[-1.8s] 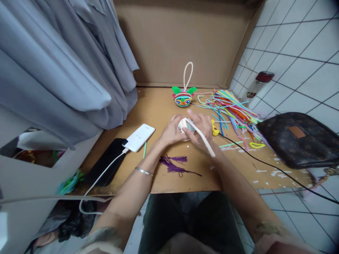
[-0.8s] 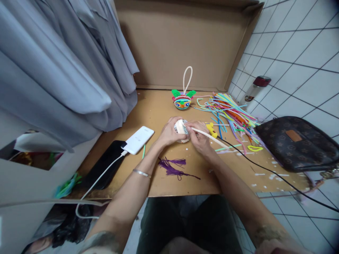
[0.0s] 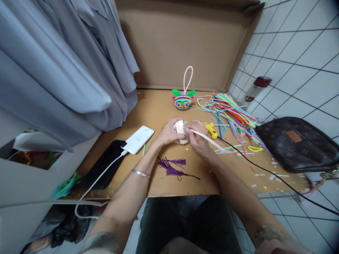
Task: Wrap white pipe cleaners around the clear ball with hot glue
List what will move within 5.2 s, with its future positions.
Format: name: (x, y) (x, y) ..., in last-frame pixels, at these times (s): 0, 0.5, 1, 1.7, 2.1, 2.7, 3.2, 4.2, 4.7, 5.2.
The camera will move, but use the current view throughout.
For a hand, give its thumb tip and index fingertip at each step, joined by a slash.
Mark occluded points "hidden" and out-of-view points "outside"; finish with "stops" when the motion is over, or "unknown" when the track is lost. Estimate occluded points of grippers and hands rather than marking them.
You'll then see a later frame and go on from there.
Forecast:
white pipe cleaner: (204, 137) (203, 138) (203, 139) (202, 139) (203, 139) (199, 143) (192, 144) (180, 119) stops
right hand: (187, 129)/(184, 131) (186, 130)/(183, 132) (186, 130)/(182, 131) (186, 130)/(182, 130) (187, 129)/(183, 130) (186, 130)/(183, 128) (184, 131)/(180, 127) (187, 128)/(184, 122) stops

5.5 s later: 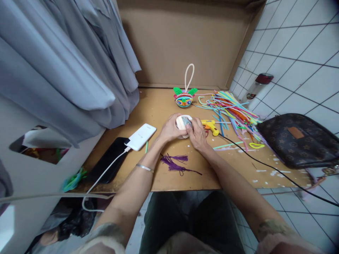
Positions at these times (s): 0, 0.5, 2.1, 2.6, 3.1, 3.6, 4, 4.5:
white pipe cleaner: (185, 116) (192, 121) (177, 116) (179, 117) (181, 118) (196, 123) (179, 110) (176, 108)
right hand: (187, 125)/(185, 118) (188, 125)/(189, 112) (202, 126)/(212, 125) (207, 122)/(215, 123) (207, 124)/(216, 124) (206, 119)/(213, 115) (205, 119)/(209, 113) (207, 122)/(216, 122)

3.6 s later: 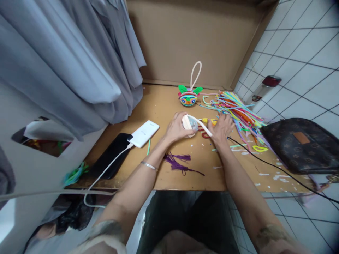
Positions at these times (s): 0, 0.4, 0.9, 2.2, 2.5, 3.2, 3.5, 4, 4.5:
white pipe cleaner: (200, 123) (183, 109) (181, 107) (183, 113) (183, 115) (182, 116) (184, 118) stops
yellow hot glue gun: (211, 122) (211, 122) (211, 122) (207, 113) stops
right hand: (209, 121)/(217, 116) (209, 120)/(213, 114) (210, 123)/(219, 124) (205, 120)/(210, 121) stops

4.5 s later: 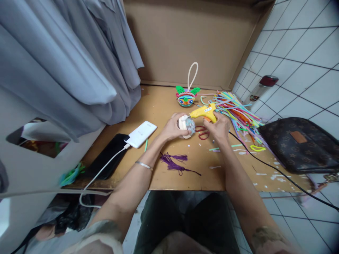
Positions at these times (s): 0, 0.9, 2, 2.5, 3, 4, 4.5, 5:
white pipe cleaner: (183, 119) (182, 118) (182, 118) (183, 119) (184, 119) (180, 115) (186, 116) (207, 123)
yellow hot glue gun: (206, 111) (206, 113) (206, 113) (205, 113) (206, 113) (212, 121) (218, 125) (218, 125)
right hand: (205, 119)/(208, 121) (206, 120)/(209, 121) (206, 121)/(209, 122) (206, 120)/(208, 122) (206, 120)/(208, 121) (211, 124)/(216, 123) (183, 115)/(182, 107) (191, 118)/(186, 121)

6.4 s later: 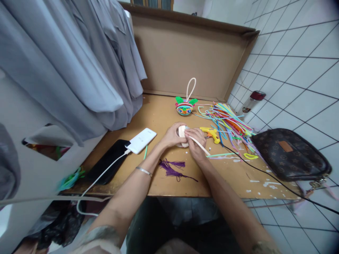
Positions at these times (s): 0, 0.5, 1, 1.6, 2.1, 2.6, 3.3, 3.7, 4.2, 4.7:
white pipe cleaner: (198, 143) (194, 144) (194, 144) (193, 145) (193, 145) (186, 148) (179, 129) (179, 129) (177, 126) (177, 125)
yellow hot glue gun: (212, 133) (212, 133) (212, 133) (212, 133) (212, 133) (212, 133) (212, 133) (212, 133) (208, 131) (206, 123)
right hand: (187, 135)/(182, 134) (185, 137)/(181, 135) (186, 136)/(182, 133) (186, 136)/(182, 134) (185, 137)/(182, 134) (183, 138)/(182, 134) (185, 138)/(184, 129) (185, 137)/(183, 130) (206, 134)/(214, 133) (204, 129)/(211, 125)

